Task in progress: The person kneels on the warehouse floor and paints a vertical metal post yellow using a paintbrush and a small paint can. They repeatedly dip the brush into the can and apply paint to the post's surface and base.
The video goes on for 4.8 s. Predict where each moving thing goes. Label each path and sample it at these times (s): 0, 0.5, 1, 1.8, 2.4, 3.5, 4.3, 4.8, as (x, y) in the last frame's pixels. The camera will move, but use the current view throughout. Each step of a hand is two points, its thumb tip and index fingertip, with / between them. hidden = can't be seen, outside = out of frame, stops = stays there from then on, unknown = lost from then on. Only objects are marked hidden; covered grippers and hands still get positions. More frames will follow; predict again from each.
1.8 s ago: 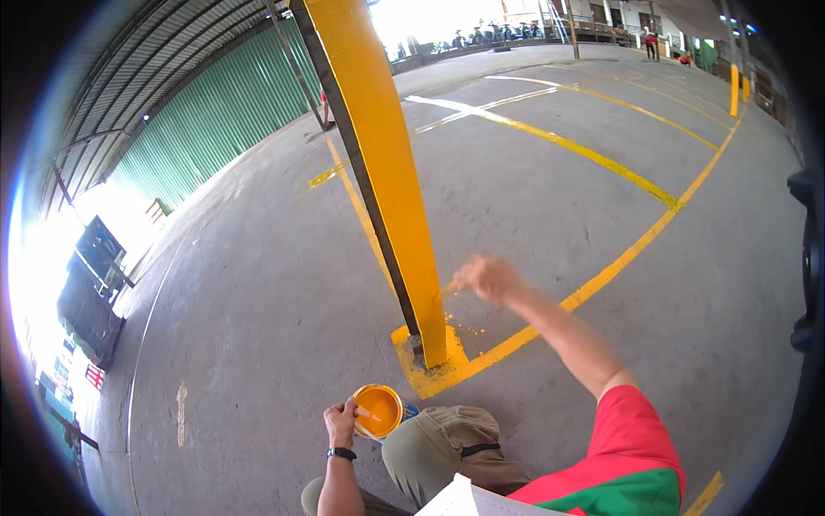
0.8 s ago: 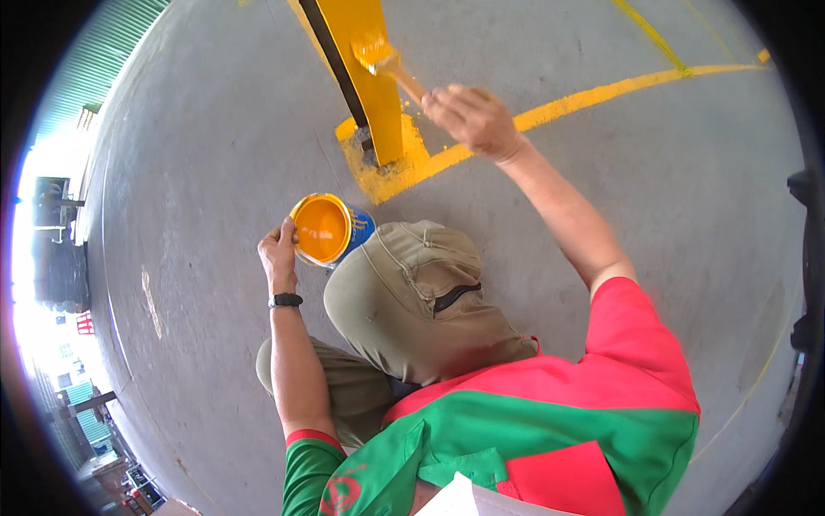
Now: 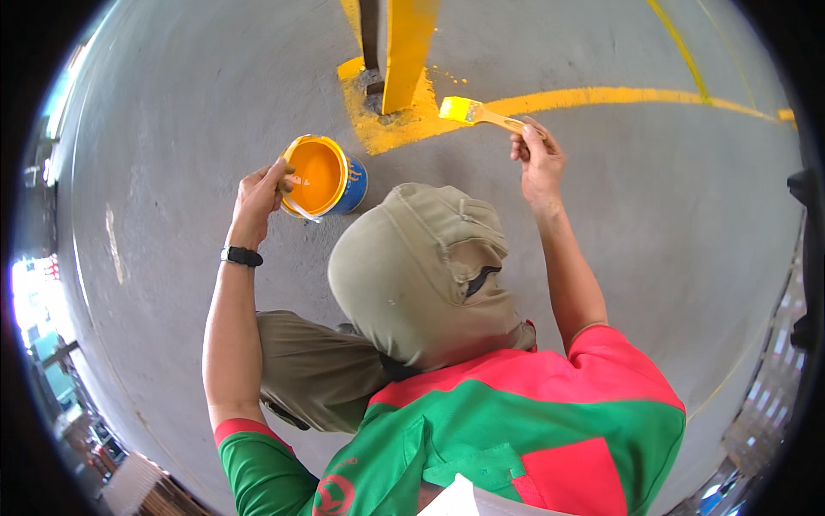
blue can of yellow paint: (322, 177) (316, 175) (261, 189) hidden hidden (122, 32) (249, 43) (292, 52)
wooden-handled paintbrush: (483, 115) (448, 101) (305, 131) hidden hidden hidden (262, 58) (292, 56)
left hand: (281, 160)/(290, 175) (307, 172)/(318, 186) (242, 186)/(260, 202) unknown
right hand: (528, 127)/(522, 118) (522, 87)/(498, 94) (365, 92)/(358, 109) unknown

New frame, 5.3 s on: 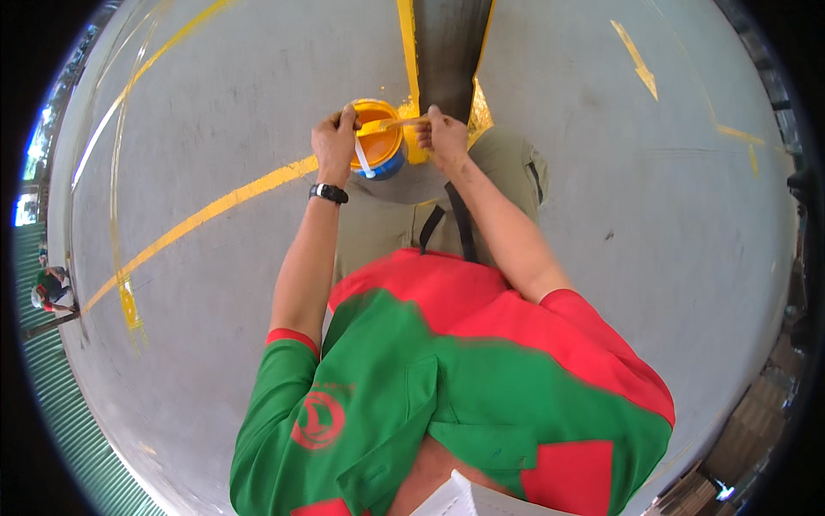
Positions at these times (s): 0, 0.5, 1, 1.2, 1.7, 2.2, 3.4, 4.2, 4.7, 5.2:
blue can of yellow paint: (374, 139) (376, 118) (358, 74) (352, 50) (357, 94) (369, 134) (370, 158) (365, 156) stops
wooden-handled paintbrush: (391, 124) (397, 99) outside outside hidden hidden hidden outside hidden outside
left hand: (352, 108)/(355, 119) (350, 74)/(356, 89) (325, 8)/(334, 25) outside (325, 37)/(331, 55) (346, 97)/(351, 109) (351, 133)/(359, 139) (331, 148)/(330, 157) (322, 159)/(323, 169) (326, 168)/(324, 173)
right hand: (431, 104)/(420, 119) (446, 84)/(433, 95) (469, 17)/(462, 0) outside unknown

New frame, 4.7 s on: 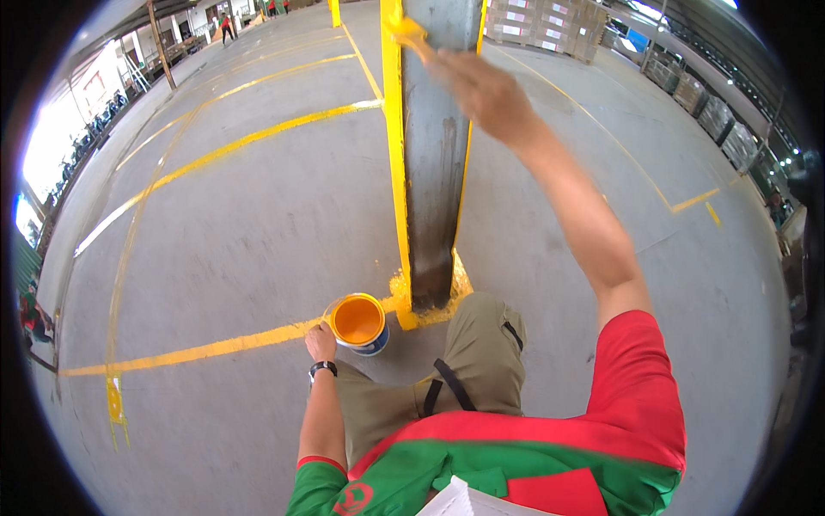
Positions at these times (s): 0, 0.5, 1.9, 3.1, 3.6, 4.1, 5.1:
wooden-handled paintbrush: (416, 43) (408, 138) (417, 187) (409, 212) (421, 233) (423, 225) (435, 252)
right hand: (449, 80)/(430, 65) (437, 150)/(424, 133) (444, 213)/(433, 201) (436, 223)/(433, 215) (438, 247)/(437, 234) (446, 248)/(447, 238) (457, 264)/(457, 256)

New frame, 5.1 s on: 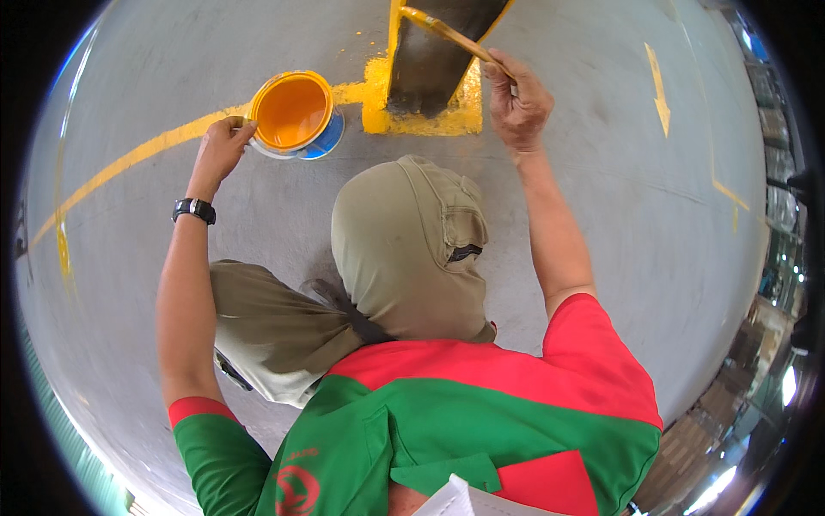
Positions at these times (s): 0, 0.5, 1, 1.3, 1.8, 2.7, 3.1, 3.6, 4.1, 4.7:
wooden-handled paintbrush: (451, 35) (444, 60) (438, 50) (442, 53) (422, 76) (423, 91) (417, 93) (410, 100) stops
left hand: (254, 122)/(245, 130) (247, 118)/(240, 125) (244, 120)/(240, 128) (245, 120)/(241, 127) (248, 116)/(242, 120) (249, 114)/(243, 120) (250, 116)/(245, 117) (249, 114)/(242, 116) (249, 113)/(243, 114) (252, 118)/(245, 123)
right hand: (484, 67)/(490, 55) (476, 72)/(479, 61) (472, 73)/(476, 62) (472, 72)/(476, 62) (453, 85)/(455, 75) (444, 93)/(444, 85) (435, 98)/(436, 89) (427, 106)/(425, 97) (419, 111)/(415, 100) (416, 109)/(416, 100)

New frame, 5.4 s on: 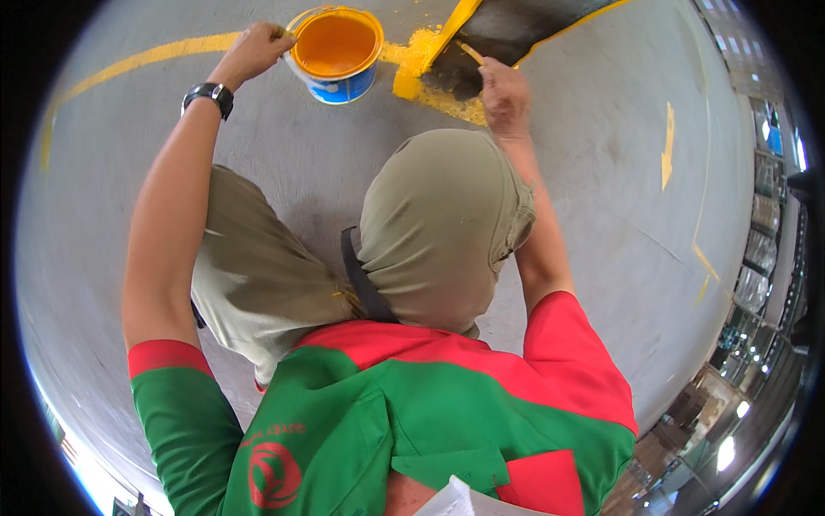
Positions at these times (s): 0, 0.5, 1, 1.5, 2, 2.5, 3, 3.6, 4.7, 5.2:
wooden-handled paintbrush: (472, 53) outside hidden hidden hidden hidden hidden hidden hidden hidden
left hand: (292, 37)/(284, 41) (287, 41)/(279, 40) (300, 35)/(295, 32) (298, 33)/(296, 34) (321, 32)/(322, 39) (345, 40)/(345, 41) (358, 47)/(358, 48) (342, 51)/(345, 58) (331, 45)/(332, 57) (321, 41)/(323, 51)
right hand: (479, 66)/(484, 58) (635, 31)/(661, 31) unknown

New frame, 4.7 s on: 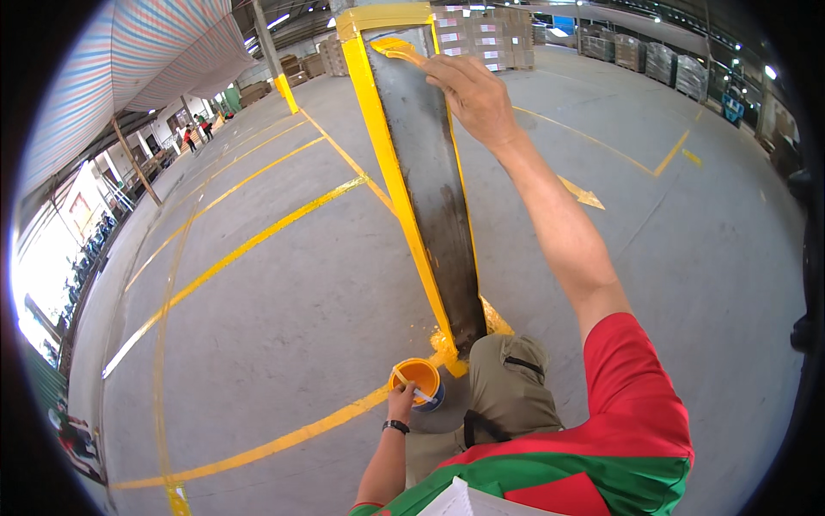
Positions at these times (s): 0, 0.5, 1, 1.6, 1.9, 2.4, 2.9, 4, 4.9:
right hand: (432, 81)/(427, 64) (435, 86)/(428, 66) (428, 71)/(424, 53) (416, 73)/(413, 56) (411, 73)/(411, 56) (408, 76)/(404, 59) (411, 74)/(405, 61) (419, 73)/(414, 57) (430, 71)/(427, 52)

